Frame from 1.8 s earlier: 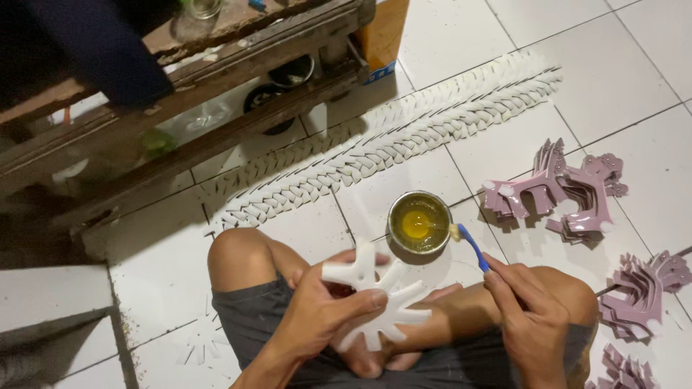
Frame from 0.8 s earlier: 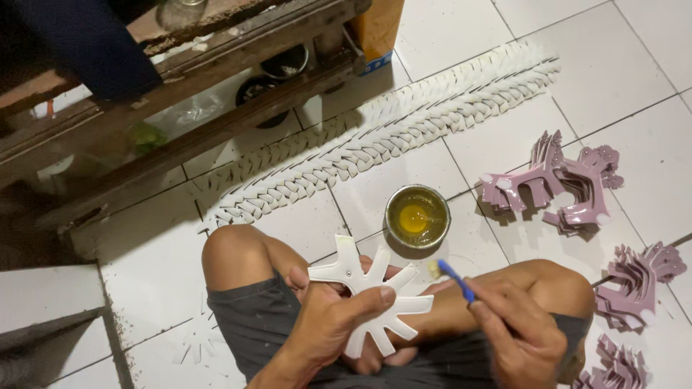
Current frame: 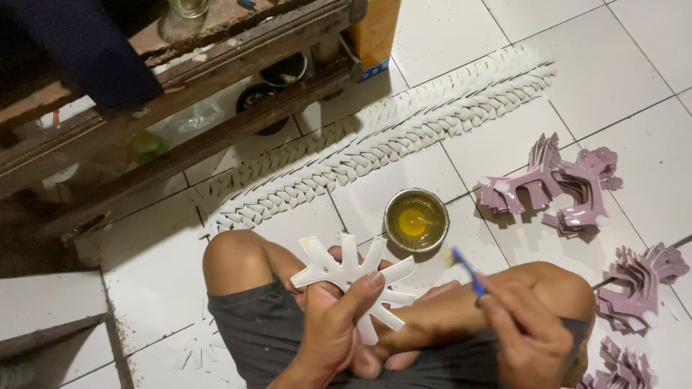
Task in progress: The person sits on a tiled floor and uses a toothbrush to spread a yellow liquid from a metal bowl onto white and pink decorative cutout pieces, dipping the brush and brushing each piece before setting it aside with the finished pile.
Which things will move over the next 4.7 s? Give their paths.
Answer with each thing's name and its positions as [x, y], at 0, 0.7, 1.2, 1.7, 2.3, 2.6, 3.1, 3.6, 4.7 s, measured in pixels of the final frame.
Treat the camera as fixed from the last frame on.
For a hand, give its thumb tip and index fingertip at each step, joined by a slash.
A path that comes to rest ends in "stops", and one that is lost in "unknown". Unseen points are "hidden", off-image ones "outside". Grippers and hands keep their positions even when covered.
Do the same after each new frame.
blue toothbrush: [468, 271] [444, 255] [431, 269] [438, 264] [448, 239] [443, 269] [435, 261] [443, 263] [420, 272]
white multi-strap cutout: [355, 283] [364, 283] [350, 262] [359, 265] [337, 250] [339, 250] [342, 245] [338, 242] [332, 234]
left hand: [371, 278]/[367, 256] [378, 275]/[375, 253] [360, 250]/[353, 232] [361, 261]/[375, 257] [353, 262]/[365, 247] [364, 252]/[370, 240] [368, 252]/[376, 245] [358, 250]/[374, 249] [360, 240]/[374, 234]
right hand: [486, 296]/[484, 274] [465, 282]/[464, 260] [451, 298]/[450, 277] [426, 284]/[422, 276] [464, 267]/[464, 244] [462, 292]/[462, 270] [448, 293]/[447, 272] [436, 283]/[431, 273] [434, 286]/[431, 266]

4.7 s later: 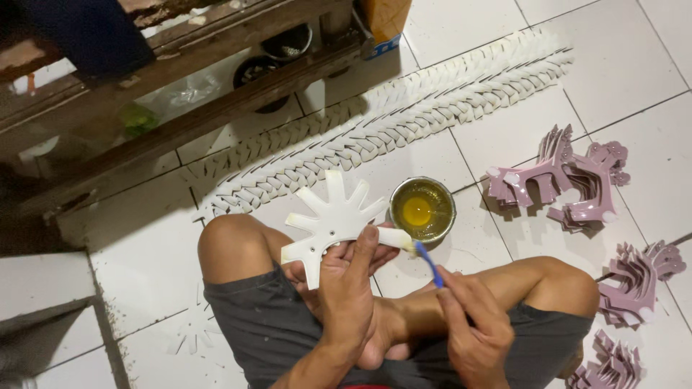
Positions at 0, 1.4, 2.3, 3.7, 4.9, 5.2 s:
blue toothbrush: [430, 265] [435, 191] hidden [450, 217] [475, 235] [473, 279]
white multi-strap cutout: [338, 221] [221, 209] [219, 209] hidden hidden hidden
white multi-strap cutout: [194, 330] hidden hidden [337, 259] [409, 317] [414, 307]
left hand: [369, 230]/[382, 223] [205, 201]/[214, 203] [203, 209]/[205, 210] [311, 249]/[313, 245] [401, 302]/[409, 274] [406, 297]/[415, 278]
right hand: [444, 280]/[442, 260] [333, 256]/[303, 269] [328, 258]/[299, 272] [479, 235]/[472, 221] [488, 268]/[490, 243] [492, 300]/[494, 276]

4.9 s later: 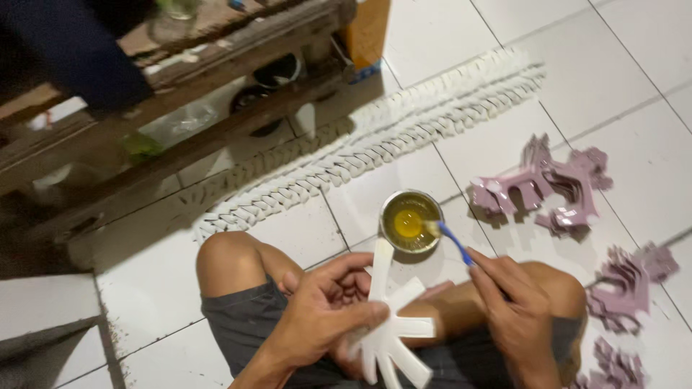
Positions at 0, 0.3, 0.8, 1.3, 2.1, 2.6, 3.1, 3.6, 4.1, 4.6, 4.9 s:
blue toothbrush: [455, 242] [454, 284] [460, 247] [449, 282] [479, 260] [442, 284] [466, 256] [451, 288] [495, 264] [489, 239] [447, 280]
white multi-strap cutout: [389, 322] [393, 312] [390, 320] [379, 314] [369, 309] [369, 307] [357, 287] [369, 286] [357, 289] [341, 279] [344, 269]
left hand: [382, 308]/[391, 281] [387, 303]/[397, 285] [377, 301]/[391, 284] [377, 306]/[388, 293] [381, 307]/[391, 282] [382, 296]/[397, 275] [363, 275]/[377, 255] [365, 271]/[378, 253] [363, 278]/[371, 252] [341, 267]/[353, 245] [369, 276]/[371, 255]
right hand: [470, 273]/[470, 249] [474, 304]/[473, 280] [480, 277]/[479, 254] [469, 307]/[470, 285] [492, 290]/[493, 270] [468, 312]/[466, 290] [482, 289]/[482, 268] [461, 303]/[463, 278] [508, 292]/[513, 273] [496, 270]/[498, 249] [462, 305]/[463, 284]

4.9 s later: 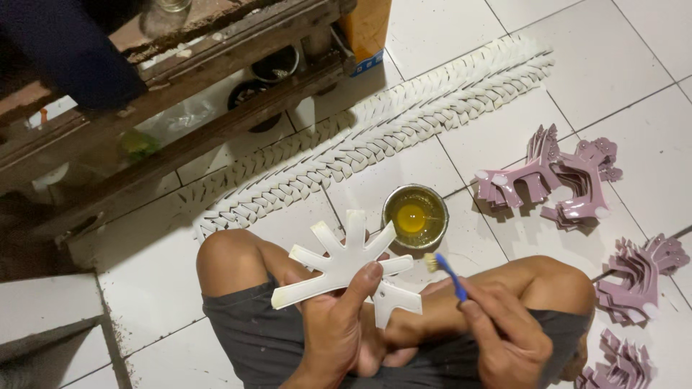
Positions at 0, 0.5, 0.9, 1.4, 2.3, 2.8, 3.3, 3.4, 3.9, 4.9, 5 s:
blue toothbrush: [452, 277] [453, 269] [462, 266] [494, 255] [441, 247] [453, 242] [395, 221] [403, 217] [407, 198] [406, 212] [416, 211]
white multi-strap cutout: [346, 267] [350, 263] [352, 260] [339, 239] [350, 243] [250, 226] [128, 251] [136, 257] [206, 226] stops
left hand: [372, 274]/[374, 252] [376, 270]/[378, 251] [377, 269]/[377, 245] [372, 250]/[368, 225] [385, 258]/[386, 233] [265, 247]/[268, 232] [124, 258]/[130, 254] [131, 260]/[138, 255] [192, 222]/[199, 223] [189, 226]/[192, 226] [181, 232]/[179, 227]
right hand: [468, 302]/[469, 280] [466, 303]/[467, 282] [453, 293]/[450, 277] [504, 282]/[498, 264] [464, 282]/[461, 262] [467, 266]/[458, 254] [373, 230]/[354, 226] [330, 256]/[304, 264] [326, 266]/[296, 282] [326, 271]/[297, 287] [328, 271]/[299, 288]

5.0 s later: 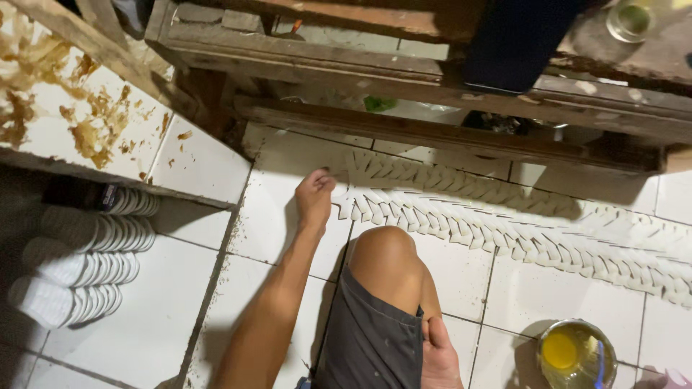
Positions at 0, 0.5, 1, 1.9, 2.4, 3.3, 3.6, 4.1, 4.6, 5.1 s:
blue toothbrush: [600, 366] outside outside outside outside outside outside outside outside outside
metal bowl of yellow liquid: [576, 356] [576, 356] [556, 342] outside outside stops
left hand: [336, 181]/[335, 174] [514, 311]/[520, 299] [519, 317]/[517, 315] [623, 388]/outside outside outside outside [564, 310]/[565, 293] outside outside
right hand: [437, 322]/[404, 317] [632, 376]/[619, 356] outside outside outside outside outside outside outside outside

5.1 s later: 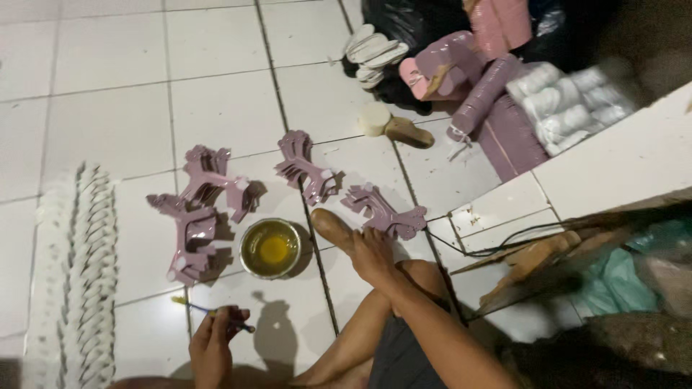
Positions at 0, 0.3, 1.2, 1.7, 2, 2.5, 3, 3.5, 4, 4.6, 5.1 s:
blue toothbrush: [211, 312] [246, 295] [248, 300] [256, 305] [255, 316] [259, 319] [286, 310] [331, 271] [355, 275] [349, 264] [189, 377]
brown wooden shoe last: [336, 231] [342, 240] [514, 340] [467, 340] [425, 213] [460, 175] [478, 175] [478, 175] [478, 175] hidden hidden
stack of pink cutouts: [187, 237] [187, 237] [187, 237] [187, 237] [187, 237] [187, 237] [187, 237] [187, 237] [194, 220] [125, 272] outside
left hand: [226, 307]/[241, 306] [255, 301]/[266, 302] [256, 301]/[266, 300] [264, 306]/[276, 309] [264, 314]/[276, 318] [287, 315]/[295, 319] [293, 308]/[301, 306] [254, 274]/[251, 260] [214, 241]/[189, 239] [139, 308]/[128, 291] outside
right hand: [354, 253]/[356, 235] [351, 253]/[361, 254] [509, 360]/[495, 364] [471, 358]/[458, 356] [433, 230]/[427, 248] [463, 179]/[474, 190] [382, 235]/[379, 227] [334, 293]/[328, 281] [353, 292]/[348, 285] [341, 277]/[337, 268] outside

